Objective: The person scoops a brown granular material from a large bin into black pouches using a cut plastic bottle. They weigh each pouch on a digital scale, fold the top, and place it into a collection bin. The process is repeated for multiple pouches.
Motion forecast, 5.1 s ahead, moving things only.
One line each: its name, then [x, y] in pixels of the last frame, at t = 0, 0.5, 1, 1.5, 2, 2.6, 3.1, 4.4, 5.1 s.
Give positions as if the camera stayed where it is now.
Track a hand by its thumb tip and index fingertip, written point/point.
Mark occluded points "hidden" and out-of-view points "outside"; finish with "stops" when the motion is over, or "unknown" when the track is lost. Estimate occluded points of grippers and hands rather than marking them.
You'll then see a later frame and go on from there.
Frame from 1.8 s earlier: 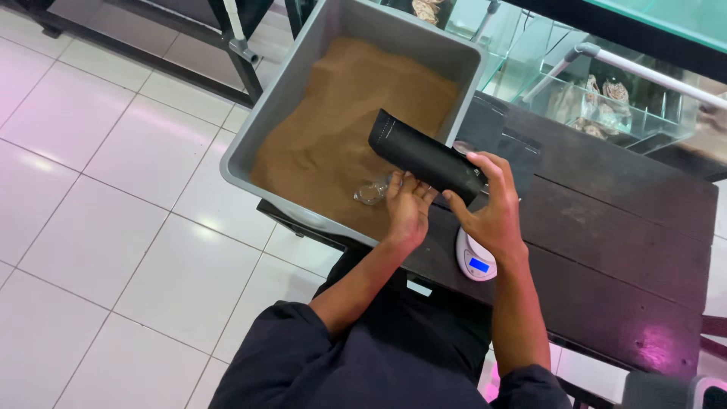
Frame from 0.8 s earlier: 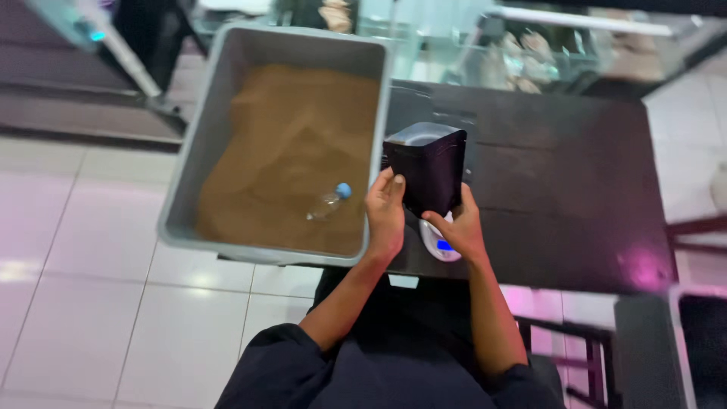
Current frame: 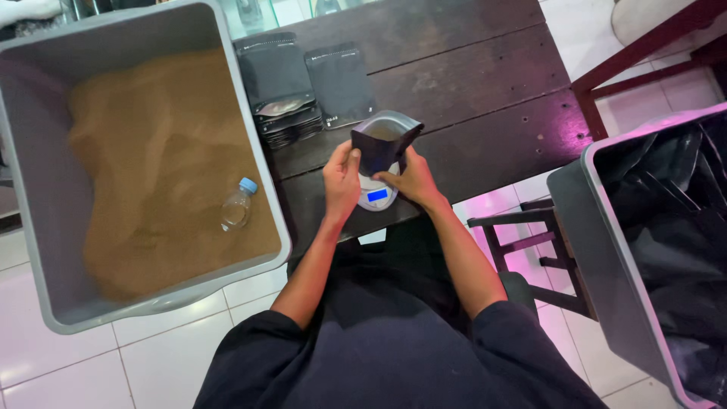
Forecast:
black stand-up pouch: [383, 145] [380, 147] [380, 147] [381, 151] [303, 131] [247, 145] [307, 130] [372, 147] [374, 152]
left hand: [355, 150]/[361, 139] [351, 159]/[349, 139] [346, 163]/[344, 142] [355, 155]/[359, 145] [294, 154]/[294, 147] [267, 165]/[260, 158] [291, 155]/[279, 140] [321, 166]/[326, 153] [351, 165]/[349, 154]
right hand: [376, 178]/[390, 143] [418, 152]/[413, 132] [411, 154]/[406, 137] [394, 159]/[398, 155] [342, 173]/[363, 120] [291, 161]/[283, 107] [330, 171]/[336, 125] [405, 155]/[403, 135] [388, 165]/[399, 146]

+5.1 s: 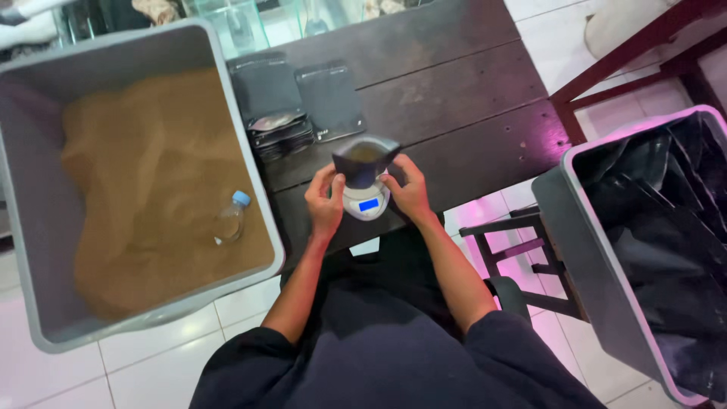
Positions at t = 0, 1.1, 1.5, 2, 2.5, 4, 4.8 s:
black stand-up pouch: [363, 162] [445, 162] [442, 164] [442, 166] [443, 166] [440, 169] [450, 160]
left hand: [341, 175]/[339, 164] [444, 184]/[442, 153] [445, 171]/[441, 158] [447, 165]/[444, 155] [450, 162]/[449, 151] [445, 168]/[447, 157] [450, 152]/[443, 155]
right hand: [377, 175]/[387, 156] [434, 178]/[458, 145] [443, 172]/[452, 163] [443, 163]/[450, 153] [447, 159]/[451, 155] [443, 167]/[450, 156] [436, 182]/[449, 158]

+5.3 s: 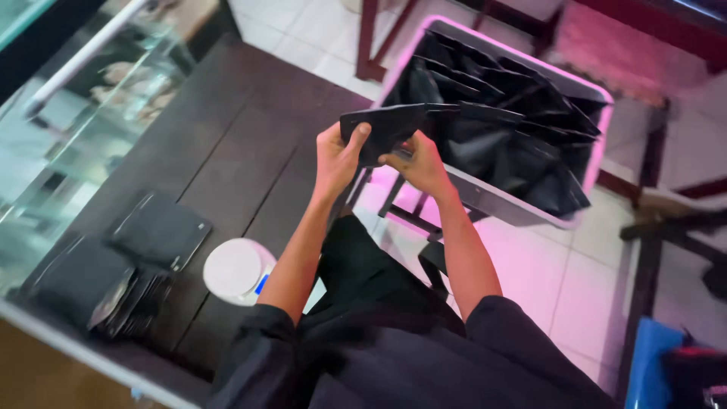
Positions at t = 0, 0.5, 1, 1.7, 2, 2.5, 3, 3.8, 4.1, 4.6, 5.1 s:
black stand-up pouch: [385, 131] [495, 133] [553, 144] [534, 143] [534, 143] [534, 143] hidden hidden hidden hidden hidden
black stand-up pouch: [161, 232] [161, 232] [161, 232] [161, 232] [161, 232] [161, 232] [161, 232] [162, 236] [174, 206] [183, 237] [166, 282]
left hand: [366, 123]/[363, 140] [485, 114]/[489, 108] [531, 171]/[528, 123] [524, 164]/[521, 128] [460, 147]/[454, 113] [288, 180]/[264, 162] [209, 269]/[180, 262] [195, 298]/[178, 290] [180, 292]/[133, 305] [167, 294]/[165, 283] [175, 289]/[164, 278]
right hand: [383, 161]/[390, 136] [477, 159]/[497, 140] [534, 175]/[560, 163] [547, 159]/[582, 139] [466, 140]/[492, 113] [286, 182]/[279, 147] [190, 250]/[156, 231] [161, 217]/[156, 214] [186, 166]/[178, 168] [174, 200]/[151, 183] [182, 319]/[146, 281]

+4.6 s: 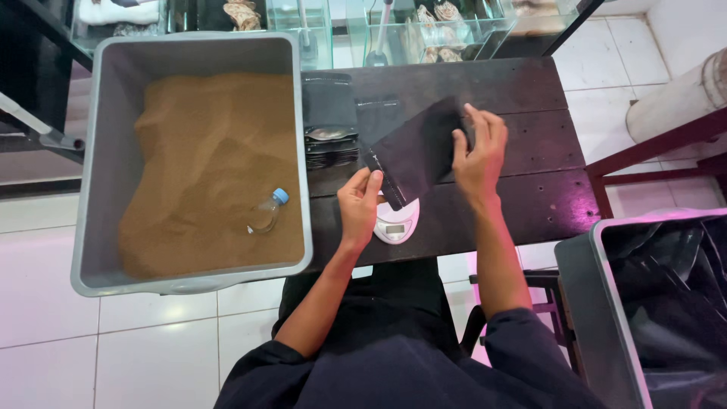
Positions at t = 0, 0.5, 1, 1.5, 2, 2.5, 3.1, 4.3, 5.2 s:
black stand-up pouch: [417, 152] [383, 165] [358, 189] [373, 180] [354, 174] [384, 159] [402, 178] [409, 180] [277, 191]
left hand: [378, 173]/[385, 166] [394, 178]/[392, 163] [398, 193]/[387, 157] [400, 196]/[387, 168] [407, 196]/[410, 180] [434, 219]/[439, 182] [367, 159]/[350, 140] [348, 198]/[340, 201] [288, 251]/[273, 154]
right hand: [458, 130]/[468, 107] [386, 200]/[395, 156] [405, 190]/[398, 176] [423, 177]/[418, 172] [418, 208]/[405, 183] [426, 205]/[411, 204] [443, 217]/[424, 187] [455, 189]/[450, 191] [279, 243]/[289, 210]

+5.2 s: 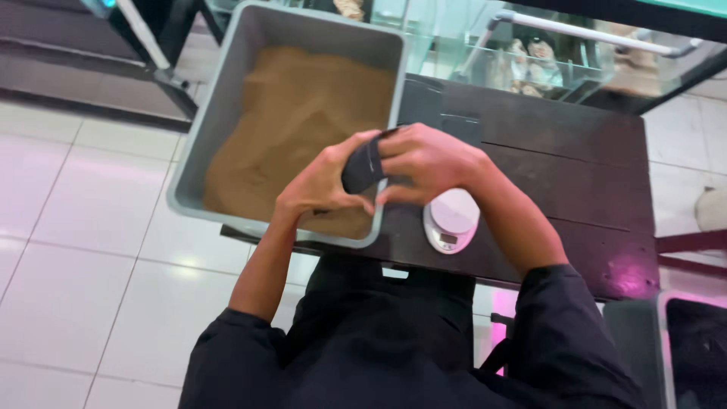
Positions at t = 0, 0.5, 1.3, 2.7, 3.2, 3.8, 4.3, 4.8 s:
black stand-up pouch: [362, 168] [263, 150] [245, 135] [257, 137] [257, 138] [274, 142] [255, 135] [258, 137]
cut clear plastic bottle with blue cap: [334, 187] [334, 187] [324, 178] [322, 111] [317, 154] [279, 106] [302, 123] [332, 111]
left hand: [373, 222]/[384, 130] [277, 180]/[249, 113] [274, 151]/[219, 104] [282, 149]/[232, 114] [282, 150]/[232, 115] [297, 160]/[254, 119] [278, 146]/[231, 115] [282, 147]/[236, 116]
right hand: [375, 209]/[388, 183] [358, 177]/[355, 168] [350, 165]/[339, 167] [337, 105]/[332, 100] [321, 169]/[314, 157] [307, 107]/[285, 92] [310, 135]/[302, 130] [331, 120]/[321, 99]

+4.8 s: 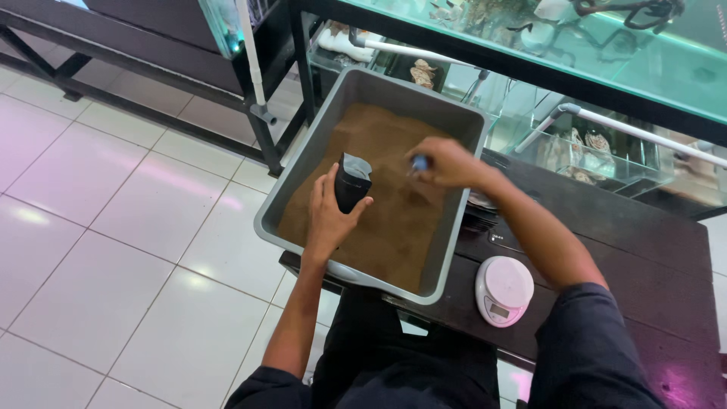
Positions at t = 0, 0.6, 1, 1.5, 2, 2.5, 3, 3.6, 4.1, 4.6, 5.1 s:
cut clear plastic bottle with blue cap: [418, 173] [382, 141] [384, 232] [424, 174] [378, 145] [380, 216] [414, 178] [379, 143] [379, 243] [413, 159] [380, 144]
right hand: [415, 180]/[409, 160] [407, 148]/[392, 136] [390, 231]/[396, 234] [428, 184]/[419, 163] [403, 156]/[390, 135] [395, 222]/[394, 227] [422, 189]/[414, 170] [404, 149]/[390, 137] [385, 248]/[390, 243] [428, 172]/[421, 150] [403, 149]/[392, 143]

